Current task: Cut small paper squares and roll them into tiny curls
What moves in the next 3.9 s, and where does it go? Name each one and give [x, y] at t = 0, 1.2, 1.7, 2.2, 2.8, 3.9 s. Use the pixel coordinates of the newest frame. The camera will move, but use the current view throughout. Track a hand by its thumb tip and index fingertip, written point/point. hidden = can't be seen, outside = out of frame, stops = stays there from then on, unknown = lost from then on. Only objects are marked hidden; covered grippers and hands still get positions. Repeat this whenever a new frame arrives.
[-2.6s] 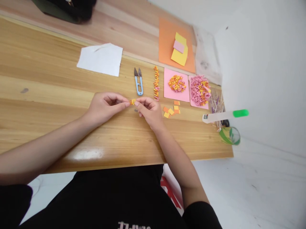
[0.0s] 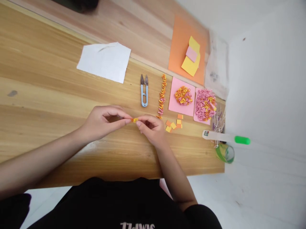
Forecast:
left hand: [132, 120]/[131, 122] [133, 122]/[129, 122] [134, 125]/[129, 123] [134, 124]/[129, 123] [134, 126]/[129, 124] [134, 128]/[130, 124]

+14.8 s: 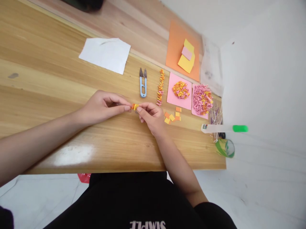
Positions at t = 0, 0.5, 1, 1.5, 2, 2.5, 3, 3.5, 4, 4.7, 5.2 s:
small yellow and orange paper piece: [135, 107] [135, 106] [134, 106] [134, 106] [134, 109] [132, 111] [131, 112] [136, 107] stops
left hand: [132, 108]/[130, 110] [132, 107]/[130, 109] [132, 108]/[131, 110] [132, 108]/[130, 111] [132, 112]/[129, 112] [132, 114]/[127, 113] [134, 117]/[126, 114] [132, 110]/[128, 111] stops
right hand: [135, 107]/[136, 108] [135, 106]/[136, 108] [135, 106]/[136, 107] [134, 106]/[136, 107] [134, 108]/[134, 109] [134, 111]/[132, 111] [131, 112]/[132, 113] [137, 106]/[138, 108] [135, 107]/[137, 109] stops

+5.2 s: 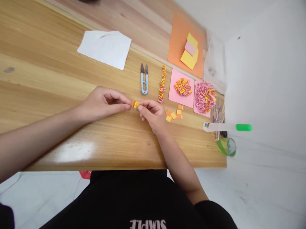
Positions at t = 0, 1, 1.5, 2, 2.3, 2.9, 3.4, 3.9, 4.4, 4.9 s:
small yellow and orange paper piece: [135, 104] [133, 108] [132, 109] [134, 107] [137, 108] [138, 106] [132, 97] [129, 91] [127, 92] [129, 97]
left hand: [132, 107]/[131, 107] [133, 112]/[127, 110] [133, 117]/[128, 112] [133, 117]/[127, 112] [134, 116]/[130, 117] [134, 111]/[133, 113] [133, 105]/[130, 107] [129, 96]/[129, 100] [128, 98]/[125, 103] [127, 102]/[125, 101]
right hand: [135, 105]/[137, 106] [134, 108]/[134, 108] [132, 109]/[135, 111] [132, 109]/[136, 111] [136, 106]/[138, 110] [138, 104]/[137, 108] [131, 96]/[133, 101] [128, 92]/[128, 95] [129, 94]/[129, 95] [130, 95]/[132, 100]

